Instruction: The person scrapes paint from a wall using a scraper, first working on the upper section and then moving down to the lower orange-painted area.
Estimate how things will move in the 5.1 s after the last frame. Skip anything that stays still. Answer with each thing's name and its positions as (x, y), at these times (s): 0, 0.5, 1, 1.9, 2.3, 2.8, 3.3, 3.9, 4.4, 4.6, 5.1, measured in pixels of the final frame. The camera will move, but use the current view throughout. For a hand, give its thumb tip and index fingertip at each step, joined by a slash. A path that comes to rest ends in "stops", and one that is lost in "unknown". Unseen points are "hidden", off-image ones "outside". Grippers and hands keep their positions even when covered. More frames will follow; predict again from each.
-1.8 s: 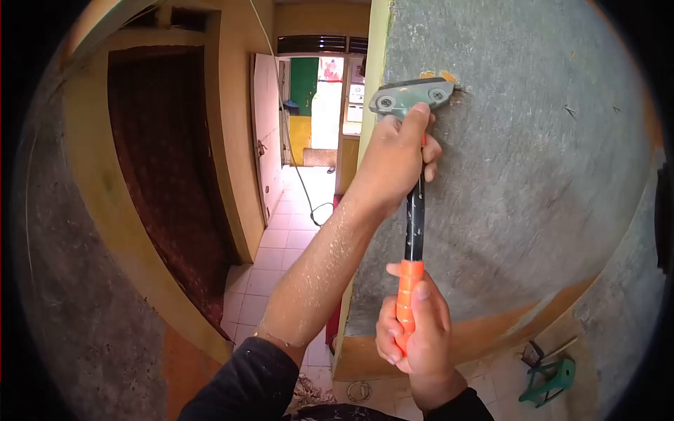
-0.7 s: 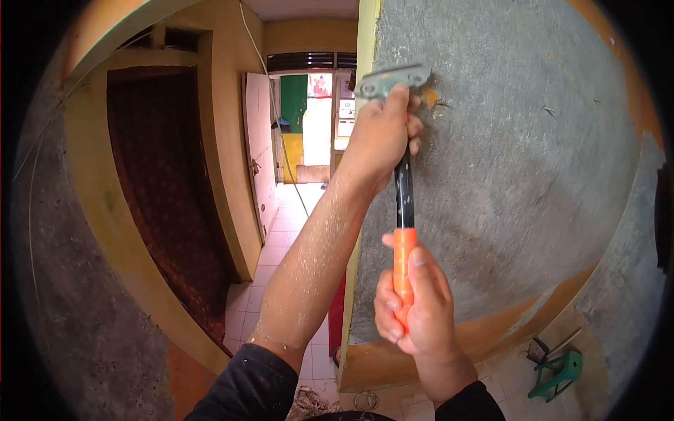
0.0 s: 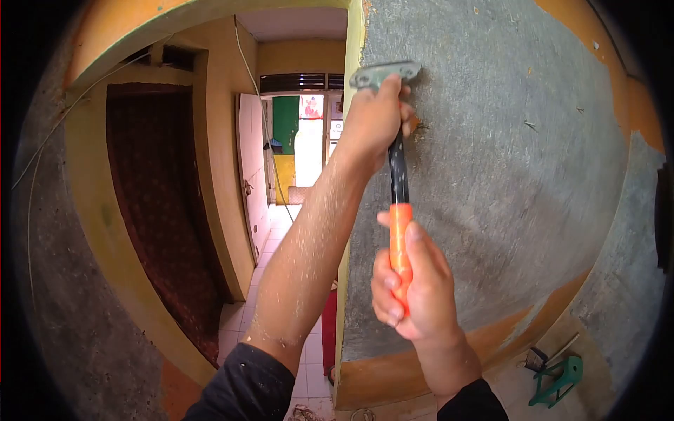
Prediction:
paint scraper with orange and black handle: (398, 172) (393, 160) (406, 134) (423, 88) (423, 95) (422, 71) (420, 76) (419, 84) (429, 92) (426, 66) (388, 238)
left hand: (395, 77)/(409, 95) (391, 70)/(405, 87) (403, 49)/(416, 66) (408, 14)/(423, 29) (404, 18)/(417, 32) (402, 8)/(414, 20) (401, 11)/(412, 24) (403, 17)/(415, 31) (410, 20)/(418, 34) (410, 6)/(417, 21) (387, 146)/(399, 159)
right hand: (417, 224)/(381, 222) (413, 206)/(378, 202) (428, 182)/(389, 176) (450, 125)/(414, 129) (453, 132)/(415, 139) (450, 107)/(412, 116) (450, 113)/(413, 123) (449, 119)/(412, 127) (462, 128)/(425, 132) (459, 103)/(427, 109) (397, 288)/(380, 281)

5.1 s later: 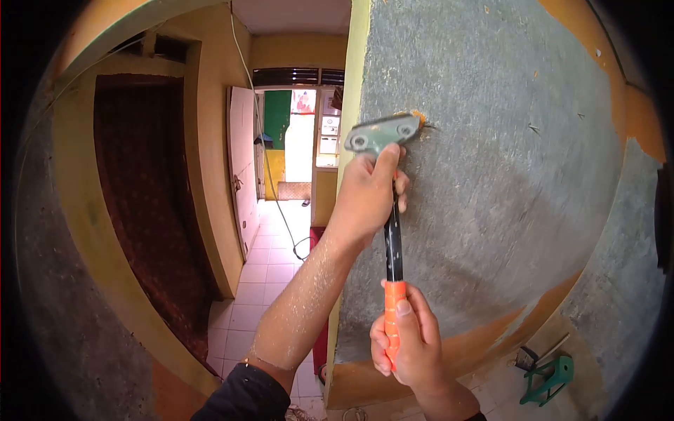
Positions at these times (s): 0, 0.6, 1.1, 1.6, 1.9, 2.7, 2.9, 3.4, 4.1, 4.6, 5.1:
paint scraper with orange and black handle: (393, 245) (399, 209) (411, 178) (414, 142) (399, 164) (413, 232) (419, 192) (426, 104) (411, 125) (411, 167) (377, 343)
left hand: (394, 146)/(405, 160) (397, 103)/(409, 119) (408, 77)/(417, 94) (404, 47)/(418, 66) (392, 66)/(408, 86) (412, 135)/(419, 155) (415, 91)/(421, 114) (411, 25)/(426, 46) (404, 32)/(418, 52) (413, 72)/(422, 96) (382, 299)/(386, 307)
right hand: (403, 300)/(382, 290) (409, 266)/(387, 260) (428, 233)/(397, 228) (432, 196)/(402, 198) (419, 221)/(390, 220) (429, 284)/(395, 281) (443, 247)/(404, 247) (462, 150)/(416, 164) (424, 168)/(394, 178) (425, 223)/(394, 219) (378, 369)/(365, 367)

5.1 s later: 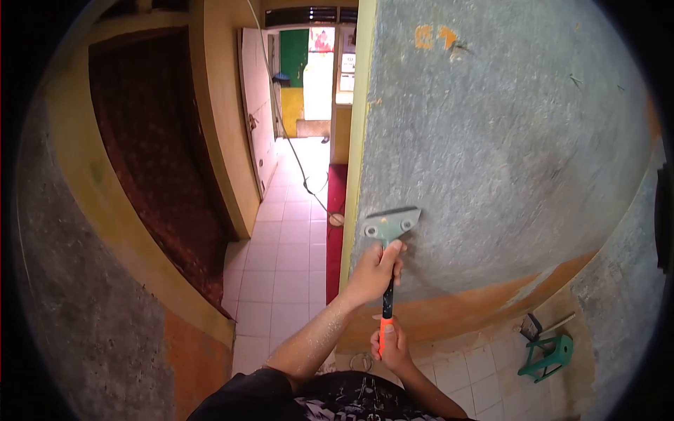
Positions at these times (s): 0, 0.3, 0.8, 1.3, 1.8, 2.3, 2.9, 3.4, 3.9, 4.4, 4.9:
paint scraper with orange and black handle: (389, 293) (384, 304) (370, 314) (367, 308) (366, 304) (363, 306) (356, 315) (358, 308) (354, 298) (357, 309) (367, 291)
left hand: (398, 243)/(401, 253) (388, 252)/(398, 264) (365, 267)/(378, 279) (364, 256)/(378, 271) (369, 250)/(380, 265) (365, 249)/(379, 263) (360, 258)/(371, 275) (366, 245)/(376, 263) (361, 232)/(373, 254) (373, 243)/(382, 264) (373, 214)/(393, 237)
right hand: (387, 323)/(373, 319) (384, 332)/(373, 328) (374, 335)/(364, 340) (369, 331)/(361, 338) (364, 330)/(356, 339) (362, 331)/(353, 338) (355, 339)/(347, 342) (356, 332)/(346, 336) (350, 325)/(340, 329) (354, 336)/(340, 337) (360, 336)/(350, 319)

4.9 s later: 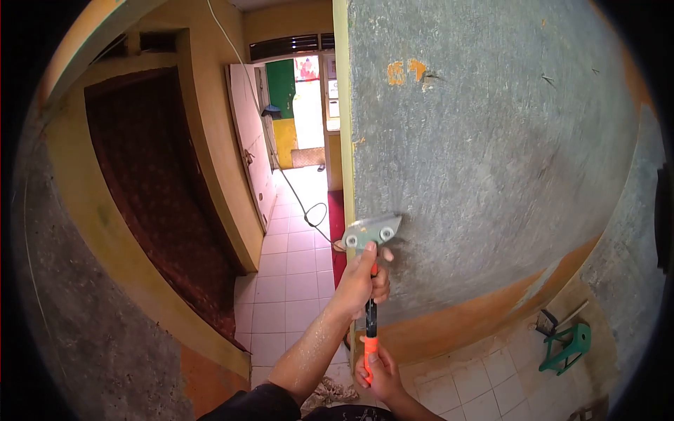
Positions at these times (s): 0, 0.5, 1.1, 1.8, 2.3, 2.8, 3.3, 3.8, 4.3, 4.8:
paint scraper with orange and black handle: (372, 310) (366, 294) (368, 270) (361, 275) (368, 254) (370, 261) (362, 233) (355, 200) (350, 172) (363, 122)
left hand: (369, 241)/(389, 259) (362, 218)/(389, 239) (369, 182)/(394, 205) (364, 181)/(391, 205) (377, 150)/(400, 175) (374, 157)/(396, 180) (366, 121)/(397, 147) (359, 82)/(392, 112) (352, 57)/(387, 84) (359, 11)/(393, 37)
right hand: (371, 353)/(360, 339) (364, 342)/(358, 325) (367, 327)/(355, 312) (358, 331)/(350, 312) (365, 315)/(349, 299) (372, 318)/(355, 301) (355, 302)/(348, 280) (349, 274)/(336, 260) (343, 251)/(330, 234) (355, 206)/(338, 191)

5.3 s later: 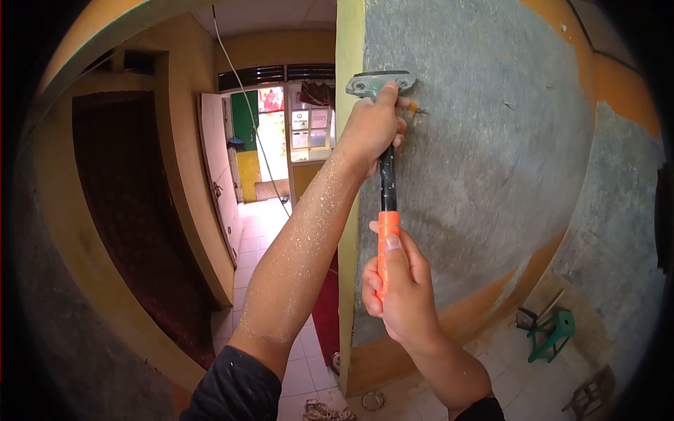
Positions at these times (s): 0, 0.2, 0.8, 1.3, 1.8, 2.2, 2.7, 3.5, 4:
paint scraper with orange and black handle: (388, 179) (390, 224) (411, 329) (430, 368) (442, 353) (479, 321) (480, 314) (470, 316) (479, 317)
left hand: (390, 85)/(408, 107) (397, 133)/(409, 154) (401, 284)/(407, 293) (417, 340)/(421, 347) (429, 333)/(429, 341) (469, 308)/(468, 311) (472, 304)/(470, 306) (459, 309)/(455, 310) (470, 307)/(467, 311)
right hand: (395, 236)/(370, 228) (393, 274)/(370, 267) (418, 359)/(411, 355) (443, 387)/(437, 386) (458, 367)/(459, 368) (492, 329)/(493, 335) (491, 320)/(496, 324) (485, 319)/(488, 322) (492, 322)/(493, 328)

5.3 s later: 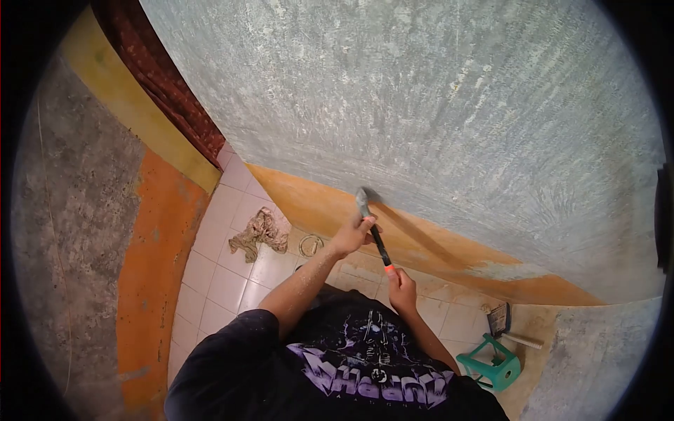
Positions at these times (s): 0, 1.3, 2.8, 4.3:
paint scraper with orange and black handle: (379, 243) (302, 214) (283, 208) (276, 223)
left hand: (373, 218)/(374, 219) (292, 190)/(299, 193) (274, 184)/(283, 189) (263, 200)/(270, 206)
right hand: (392, 271)/(392, 279) (315, 239)/(320, 247) (293, 231)/(300, 241) (286, 247)/(296, 255)

